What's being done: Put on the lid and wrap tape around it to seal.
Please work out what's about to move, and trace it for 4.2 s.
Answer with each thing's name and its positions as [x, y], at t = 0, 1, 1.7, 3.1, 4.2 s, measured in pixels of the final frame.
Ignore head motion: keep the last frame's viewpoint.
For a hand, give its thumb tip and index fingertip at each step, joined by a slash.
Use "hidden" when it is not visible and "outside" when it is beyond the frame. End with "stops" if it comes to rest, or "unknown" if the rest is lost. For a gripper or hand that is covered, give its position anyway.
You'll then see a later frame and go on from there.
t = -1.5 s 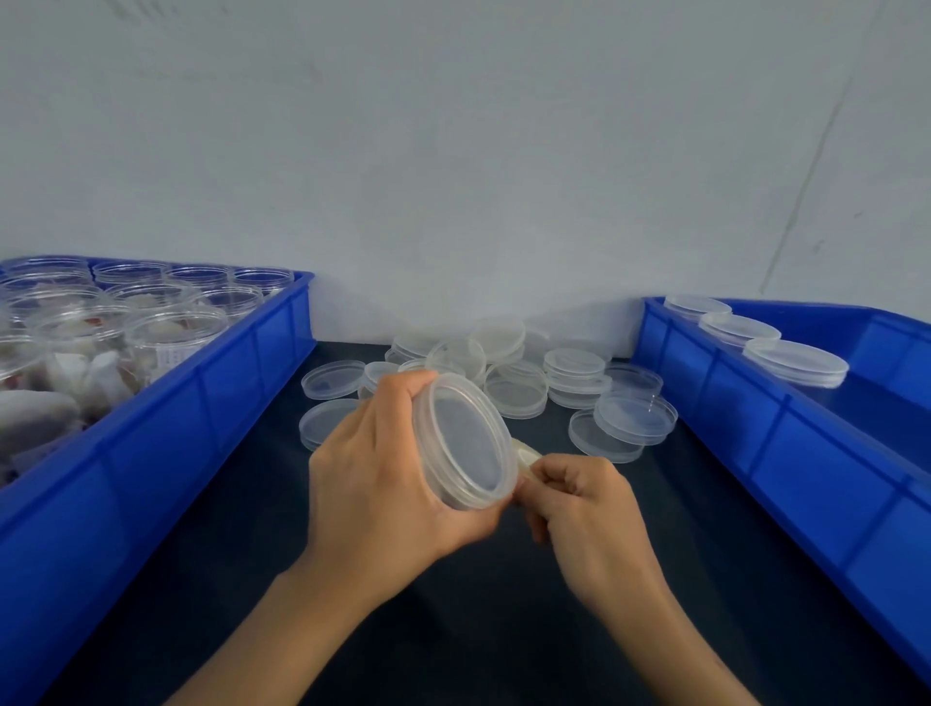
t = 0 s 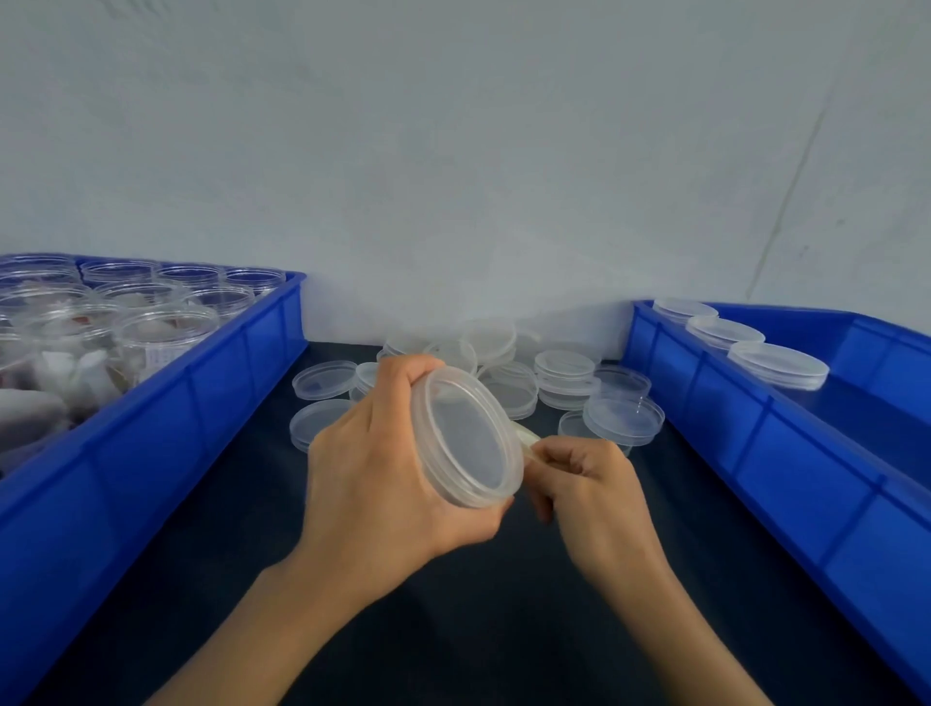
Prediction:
clear lidded plastic cup with sachets: [436, 451] [436, 476] [420, 471] [415, 441] [435, 437]
roll of clear yellowish tape: [529, 441] hidden [500, 451] [506, 459] hidden
left hand: [521, 515]/[452, 376] [516, 492]/[440, 369] [479, 438]/[429, 369] [499, 467]/[410, 359] [506, 467]/[430, 359]
right hand: [508, 451]/[547, 494] [518, 442]/[515, 474] [511, 432]/[510, 496] [491, 463]/[495, 483] [516, 452]/[522, 481]

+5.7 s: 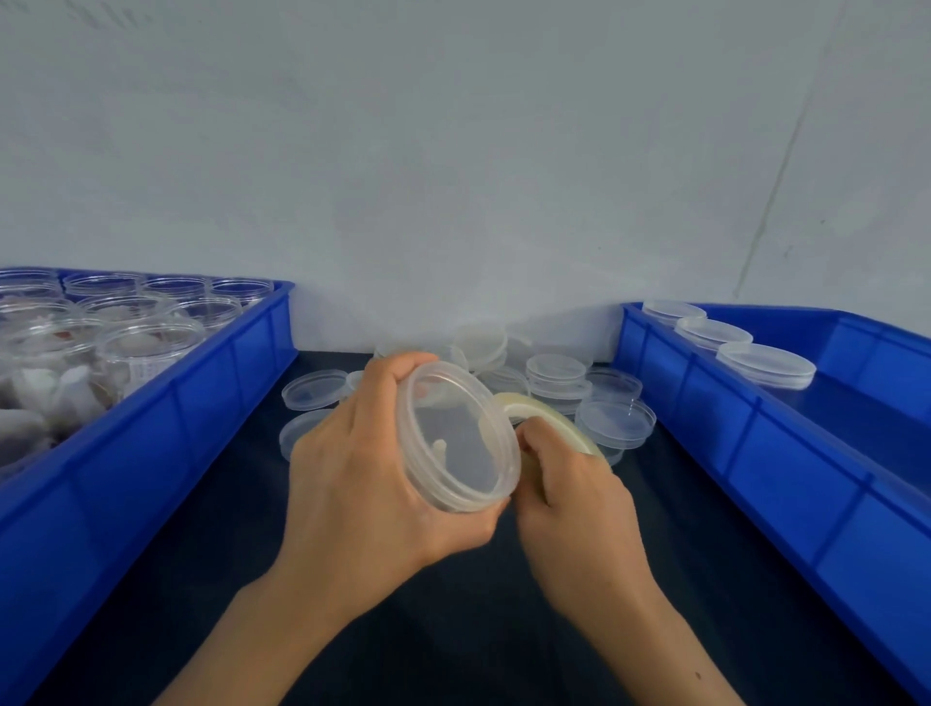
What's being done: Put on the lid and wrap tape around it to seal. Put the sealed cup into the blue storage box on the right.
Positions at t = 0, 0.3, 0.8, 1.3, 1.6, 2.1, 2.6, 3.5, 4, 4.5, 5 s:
clear lidded plastic cup with sachets: [436, 454] [452, 458] [465, 456] [448, 463] [422, 473] [448, 500] [503, 432] [870, 422] [852, 435] [844, 429] [844, 429]
roll of clear yellowish tape: [541, 437] [533, 430] [530, 417] [529, 481] [531, 492] stops
left hand: [528, 508]/[446, 363] [532, 527]/[466, 386] [535, 532]/[464, 377] [521, 527]/[451, 384] [504, 484]/[422, 376] [506, 512]/[447, 397] [560, 386]/[490, 334] [839, 406]/[818, 355] [818, 415]/[785, 392] [748, 367]/[720, 347] [293, 346]/[300, 339]
right hand: [512, 459]/[498, 458] [541, 458]/[532, 472] [526, 425]/[528, 452] [495, 488]/[483, 480] [497, 420]/[472, 405] [499, 426]/[469, 378] [523, 393]/[523, 324] [832, 444]/[848, 401] [824, 467]/[846, 420] [749, 359]/[788, 311] [338, 370]/[344, 339]

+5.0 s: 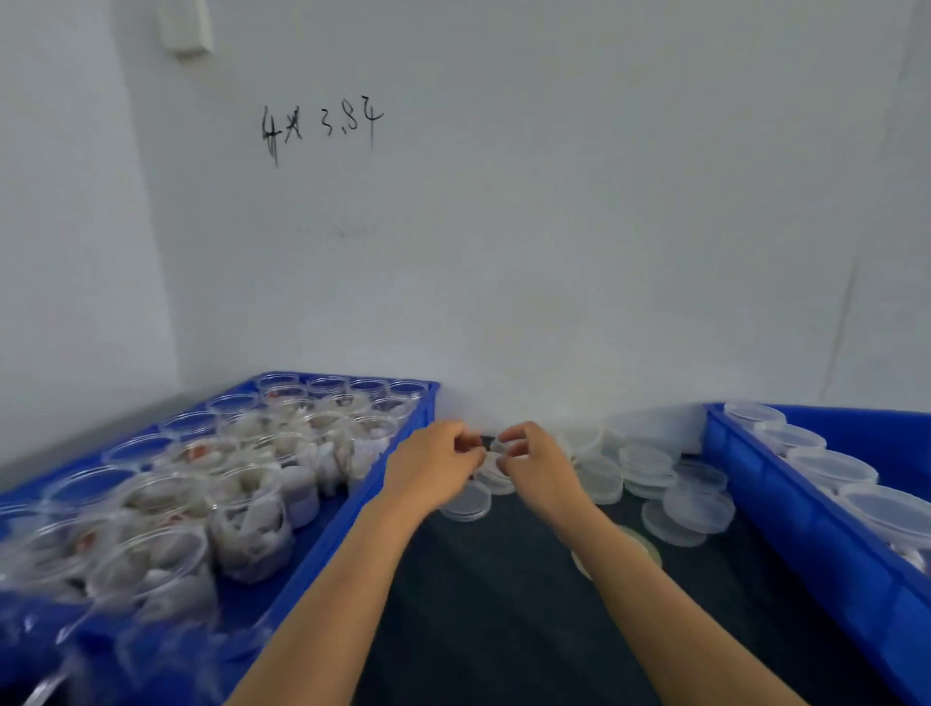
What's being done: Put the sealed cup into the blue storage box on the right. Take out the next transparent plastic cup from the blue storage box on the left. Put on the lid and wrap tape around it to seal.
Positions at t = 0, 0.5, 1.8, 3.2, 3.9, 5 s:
clear plastic cup with red-tagged sachets: [371, 448] [369, 447] [504, 470] [540, 506] [551, 513] [564, 534]
round translucent plastic lid: [698, 507] [698, 507] [698, 507] [700, 502] [664, 505] [614, 507]
left hand: [481, 446]/[481, 440] [347, 460]/[355, 429] [526, 457]/[495, 420] [559, 555]/[523, 477] [568, 567]/[521, 495] [560, 551]/[539, 505]
right hand: [501, 459]/[502, 440] [399, 456]/[387, 440] [522, 435]/[519, 433] [661, 507]/[688, 484] [638, 479]/[647, 471] [622, 499]/[619, 502]

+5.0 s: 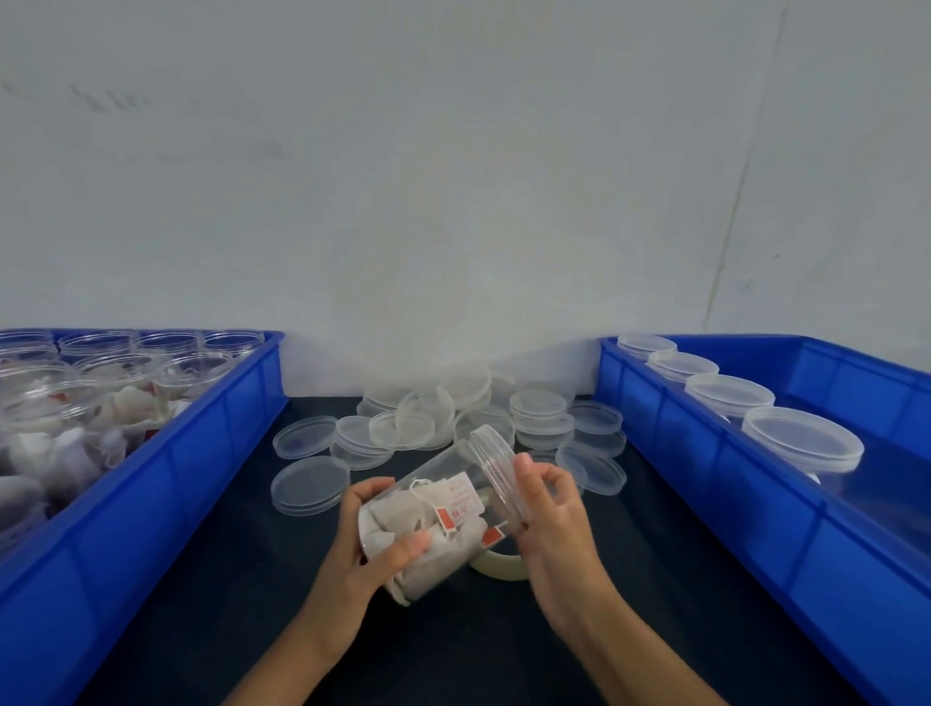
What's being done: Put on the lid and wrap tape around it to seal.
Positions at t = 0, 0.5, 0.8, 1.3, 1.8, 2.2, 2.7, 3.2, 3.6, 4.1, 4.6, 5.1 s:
roll of clear yellowish tape: [508, 555] [508, 555] [508, 555] [508, 555] [508, 555] [508, 555] [508, 555] [500, 513] [493, 498] [459, 502] [464, 519] [464, 530]
clear plastic cup with red-tagged sachets: [436, 520] [427, 527] [424, 525] [444, 515] [443, 516] [453, 514] [397, 508] [384, 498] stops
round translucent plastic lid: [502, 473] [493, 474] [498, 481] [518, 493] [520, 486] [524, 486] [400, 448] [387, 451] stops
left hand: [425, 554]/[404, 483] [406, 497]/[439, 506] [422, 505]/[441, 504] [437, 528]/[405, 452] [423, 529]/[416, 474] [457, 532]/[411, 458] [439, 552]/[373, 465] [425, 501]/[344, 441] [470, 562]/[483, 502] [446, 528]/[465, 492] [445, 541]/[442, 534] [438, 544]/[446, 537]
right hand: [511, 462]/[510, 462] [496, 473]/[477, 421] [502, 469]/[478, 427] [513, 444]/[463, 440] [507, 463]/[492, 412] [512, 456]/[487, 454] [488, 496]/[483, 465] [488, 519]/[499, 535] [481, 497]/[487, 541] [445, 523]/[437, 522] [421, 560]/[442, 549] [423, 561]/[443, 553]

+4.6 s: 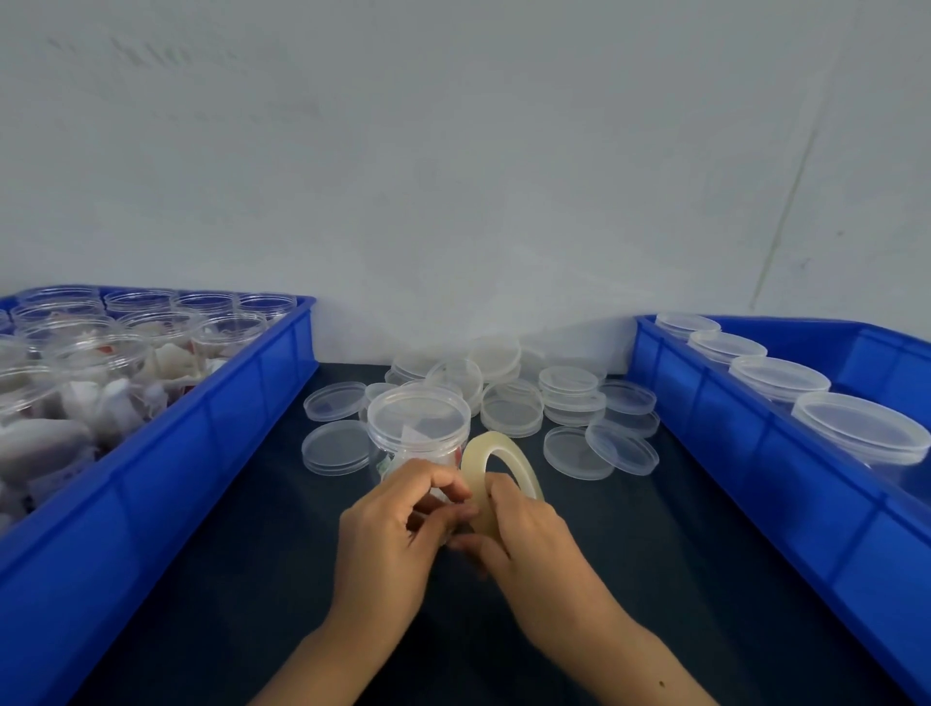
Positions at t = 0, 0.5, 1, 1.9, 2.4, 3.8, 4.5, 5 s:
roll of clear yellowish tape: [502, 482] [500, 492] [513, 493] [523, 490] [521, 491] [492, 499] [495, 499] [478, 507]
right hand: [449, 524]/[471, 515] [451, 525]/[471, 518] [456, 525]/[470, 507] [450, 531]/[475, 503] [450, 533]/[477, 507] [455, 534]/[469, 525] [464, 545]/[488, 526] [485, 495]/[533, 546]

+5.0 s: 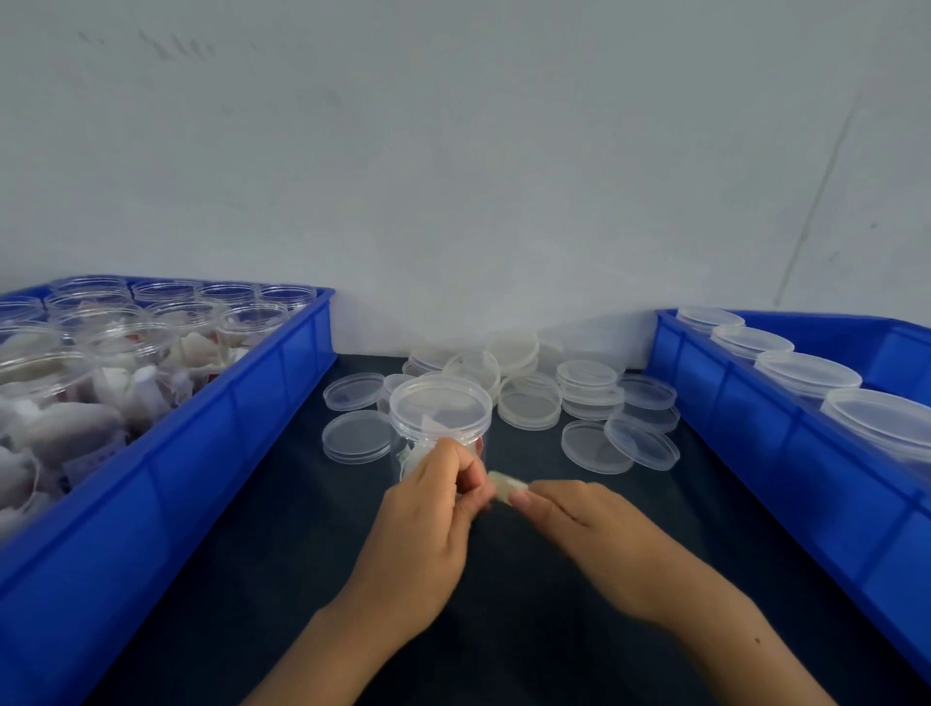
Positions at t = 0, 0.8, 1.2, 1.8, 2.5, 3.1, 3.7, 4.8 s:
roll of clear yellowish tape: [512, 491] [536, 443] [552, 467] [584, 515] [587, 506] [588, 512] [576, 504] hidden
clear plastic cup with red-tagged sachets: [439, 443] [439, 443] [441, 468] [473, 512] [480, 513] [482, 514] [480, 521] [466, 515]
round translucent plastic lid: [441, 403] [441, 403] [442, 404] [490, 430] [497, 432] [501, 432] [493, 438] [484, 436]
left hand: [486, 481]/[482, 493] [477, 449]/[394, 384] [488, 456]/[414, 378] [514, 473]/[463, 368] [524, 477]/[469, 370] [531, 480]/[477, 376] [535, 479]/[481, 419] [491, 474]/[440, 400]
right hand: [508, 484]/[554, 536] [507, 447]/[518, 464] [519, 448]/[529, 468] [539, 458]/[556, 505] [535, 458]/[539, 507] [529, 461]/[562, 502] [544, 448]/[543, 488] [539, 445]/[511, 394]

